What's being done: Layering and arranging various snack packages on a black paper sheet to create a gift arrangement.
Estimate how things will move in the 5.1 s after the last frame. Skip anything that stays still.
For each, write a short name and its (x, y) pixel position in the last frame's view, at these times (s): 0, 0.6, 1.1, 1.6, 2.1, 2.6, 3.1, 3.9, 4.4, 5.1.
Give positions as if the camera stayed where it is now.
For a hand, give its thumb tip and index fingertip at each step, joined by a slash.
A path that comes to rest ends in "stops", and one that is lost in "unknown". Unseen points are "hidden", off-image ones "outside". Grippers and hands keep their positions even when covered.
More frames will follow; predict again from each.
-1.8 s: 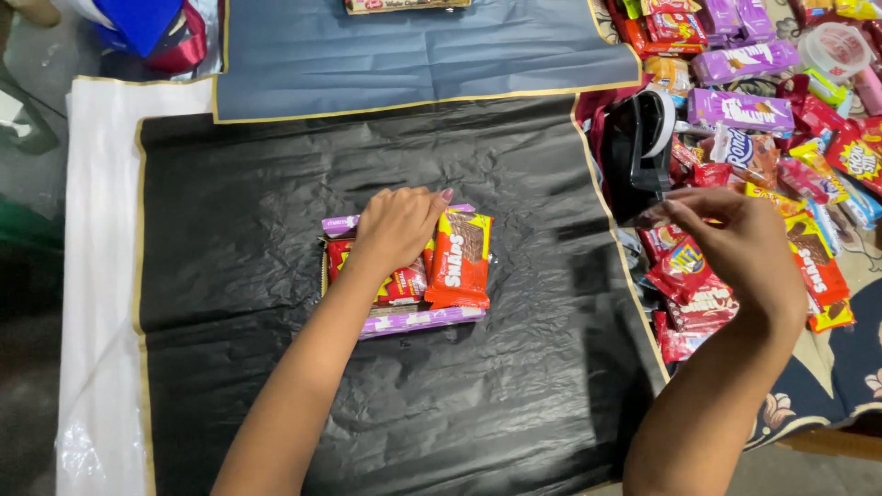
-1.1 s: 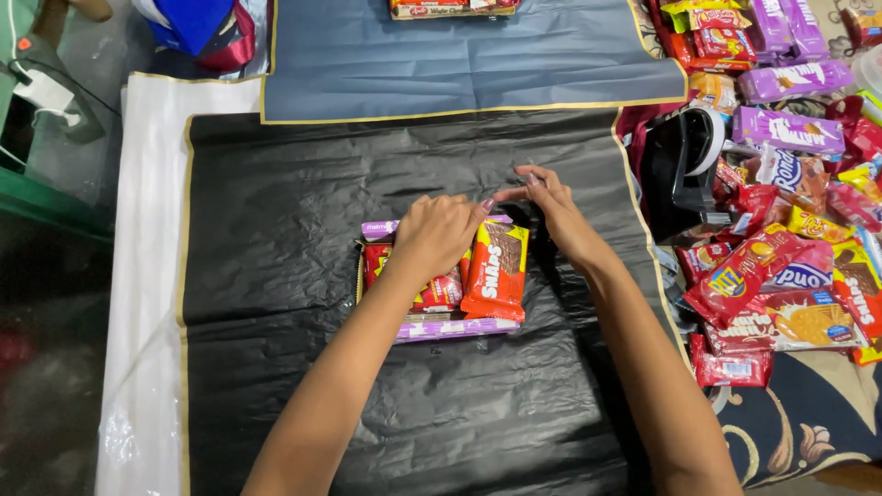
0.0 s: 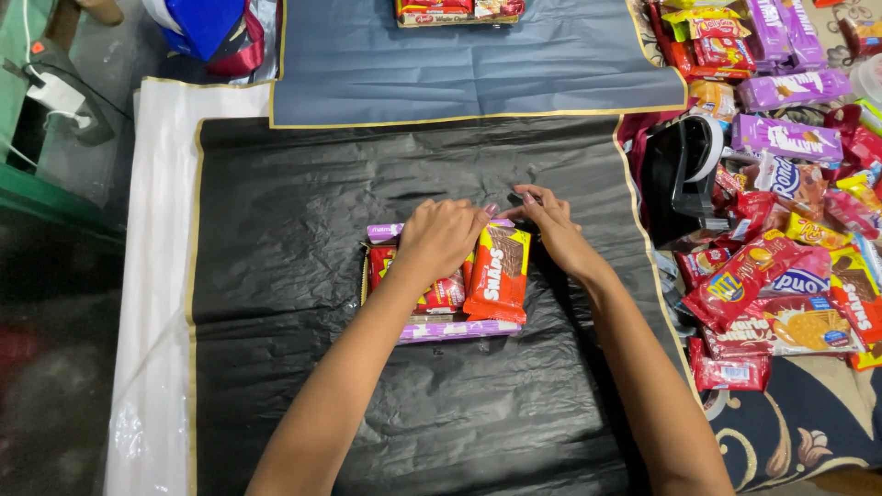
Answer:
orange and yellow Snaps packets: (499, 273) (499, 273) (499, 273) (496, 274) (490, 271) (492, 270) (485, 274) (442, 304) (344, 262) (382, 268)
red Choki Stix packet: (416, 282) (416, 282) (416, 282) (416, 282) (416, 282) (416, 282) (416, 282) (416, 282) (430, 284) (459, 284)
left hand: (487, 212)/(474, 233) (489, 210)/(471, 234) (486, 211)/(472, 231) (414, 142)/(447, 139) (450, 320)/(440, 273) (437, 330)/(435, 293) (438, 330)/(432, 300) (439, 349)/(410, 303) (341, 295)/(324, 268) (371, 300)/(356, 271)
right hand: (527, 194)/(514, 189) (535, 199)/(509, 209) (535, 205)/(502, 216) (497, 273)/(524, 223) (492, 275)/(510, 223) (493, 289)/(515, 252) (484, 305)/(512, 249) (463, 354)/(474, 315) (469, 326)/(453, 294) (497, 290)/(505, 242)

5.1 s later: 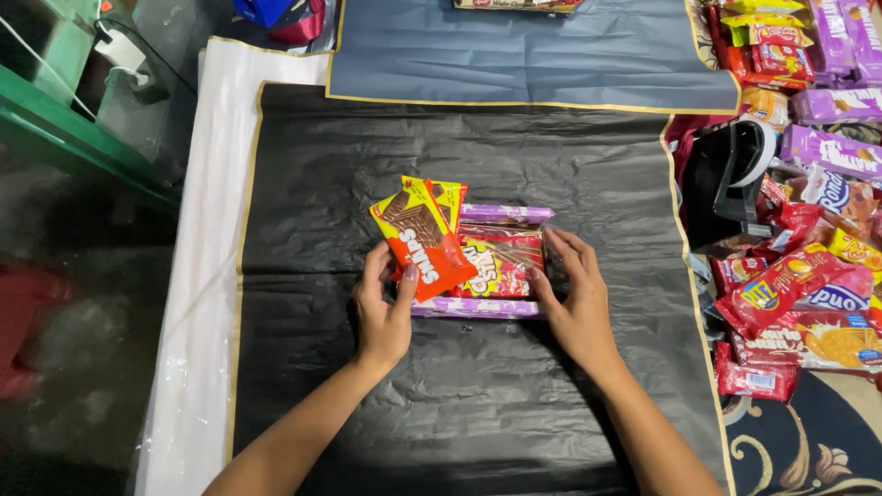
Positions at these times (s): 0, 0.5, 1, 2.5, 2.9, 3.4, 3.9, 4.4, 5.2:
orange and yellow Snaps packets: (423, 240) (415, 237) (415, 238) (416, 238) (424, 240) (359, 224) (422, 243) (423, 246) (440, 242)
red Choki Stix packet: (496, 263) (509, 263) (578, 232) (509, 268) (501, 269) (496, 262) (487, 257) (474, 258) (474, 258)
left hand: (411, 268)/(398, 241) (404, 265)/(393, 239) (404, 264)/(392, 238) (406, 263)/(393, 238) (413, 265)/(400, 241) (360, 256)/(342, 235) (405, 262)/(398, 240) (403, 266)/(393, 242) (384, 246)/(410, 250)
right hand: (532, 273)/(545, 227) (530, 281)/(557, 250) (599, 247)/(585, 233) (535, 275)/(550, 242) (538, 272)/(532, 257) (526, 290)/(522, 267) (495, 260)/(487, 231) (458, 237)/(454, 201) (472, 217)/(478, 190)

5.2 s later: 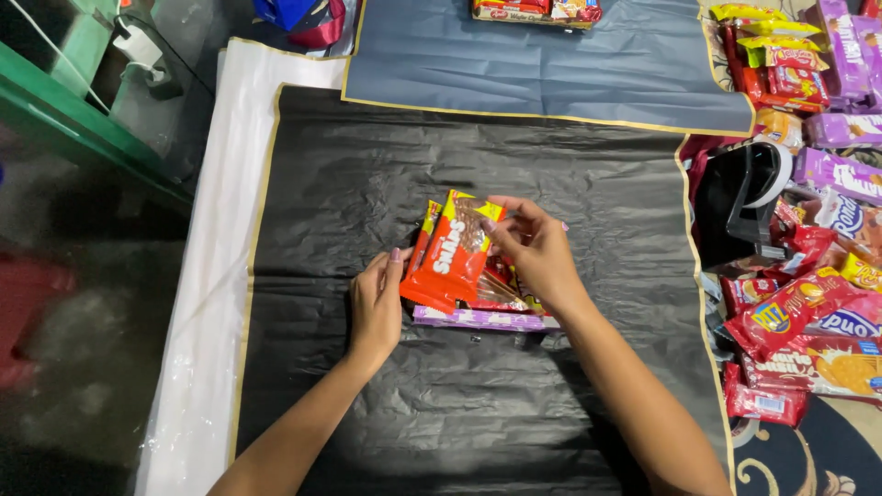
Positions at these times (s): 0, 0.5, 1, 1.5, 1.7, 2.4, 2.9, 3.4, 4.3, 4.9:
orange and yellow Snaps packets: (452, 251) (439, 254) (431, 262) (440, 264) stops
red Choki Stix packet: (503, 284) (503, 284) (503, 284) (503, 284) (503, 284) (503, 284) (503, 284) (503, 284) (513, 268) (514, 272)
left hand: (398, 253)/(422, 258) (429, 261)/(425, 255) (414, 256)/(411, 244) (438, 268)/(420, 244) (436, 269)/(420, 248) (437, 269)/(419, 251) (437, 270)/(420, 250) (434, 276)/(415, 261) (439, 281)/(418, 239) (433, 274)/(412, 254)
right hand: (486, 227)/(493, 200) (467, 238)/(477, 210) (472, 234)/(475, 200) (474, 227)/(460, 212) (473, 224)/(461, 208) (485, 295)/(481, 282) (477, 326)/(476, 319) (478, 327)/(477, 311) (508, 285)/(515, 247) (530, 286)/(540, 246)

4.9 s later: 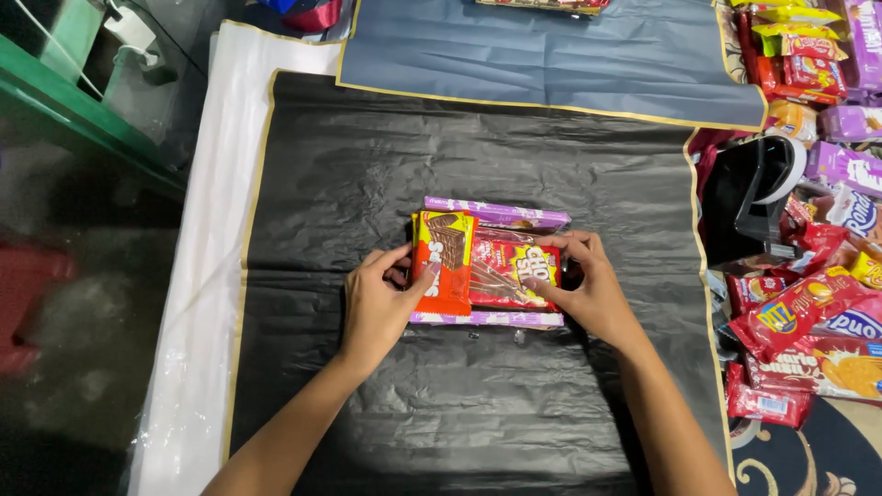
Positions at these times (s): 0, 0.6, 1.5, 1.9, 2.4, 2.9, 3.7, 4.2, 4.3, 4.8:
orange and yellow Snaps packets: (444, 262) (438, 257) (441, 261) (438, 260) (438, 261) (440, 262) (441, 262) (425, 247) (408, 231) (374, 228)
red Choki Stix packet: (514, 273) (513, 273) (505, 271) (501, 271) (503, 272) (504, 273) (508, 275) (514, 283) (520, 283) (540, 296)
left hand: (430, 269)/(410, 248) (426, 266)/(409, 246) (429, 268)/(419, 226) (438, 273)/(412, 225) (456, 337)/(419, 207) (415, 327)/(453, 256) (440, 296)/(408, 248) (431, 283)/(395, 229) (414, 262)/(376, 219) (382, 246)/(344, 194)
right hand: (531, 282)/(541, 241) (526, 287)/(538, 241) (477, 289)/(484, 201) (506, 301)/(515, 203) (507, 315)/(509, 213) (505, 314)/(511, 211) (517, 318)/(522, 252) (528, 310)/(528, 252) (533, 309)/(533, 242) (548, 287)/(547, 248)

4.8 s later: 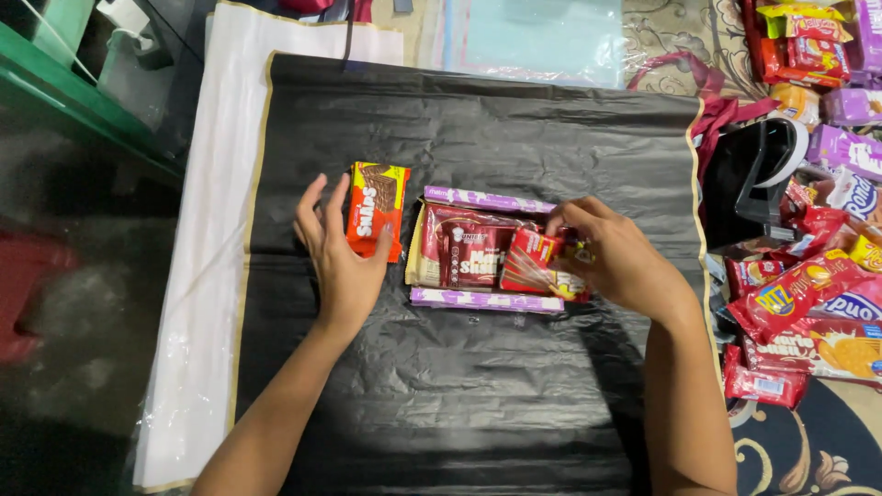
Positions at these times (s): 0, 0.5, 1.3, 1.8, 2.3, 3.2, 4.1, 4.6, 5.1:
red Choki Stix packet: (546, 267) (633, 253) stops
dark red Marie Susu biscuit packet: (489, 254) (489, 254) (539, 228) (644, 197) (649, 212) stops
left hand: (384, 229)/(346, 176) (464, 325)/(468, 279) (447, 309)/(466, 286) (428, 319)/(453, 278) (427, 312)/(441, 261) (436, 311)/(443, 271) (430, 298)/(438, 273) (429, 303)/(440, 270) (436, 317)/(438, 272)
right hand: (550, 270)/(549, 230) (648, 246)/(649, 214) (568, 279)/(573, 219) (591, 284)/(595, 190) (541, 347)/(510, 258) (537, 316)/(530, 273) (540, 307)/(531, 274) (527, 312)/(529, 269) (528, 313)/(524, 299)

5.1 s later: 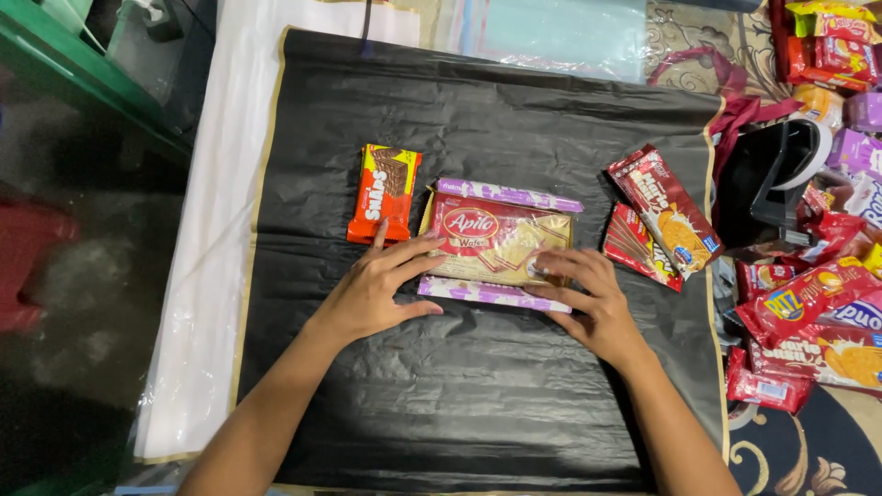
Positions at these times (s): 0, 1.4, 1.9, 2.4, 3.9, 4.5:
left hand: (441, 307)/(446, 263) (431, 285)/(442, 261) (428, 289)/(443, 262) (426, 287)/(442, 262) (436, 282)/(442, 262) (435, 282)/(452, 246)
right hand: (535, 308)/(531, 294) (535, 298)/(539, 281) (553, 305)/(544, 275) (557, 299)/(542, 277) (565, 311)/(567, 305) (545, 302)/(556, 277)

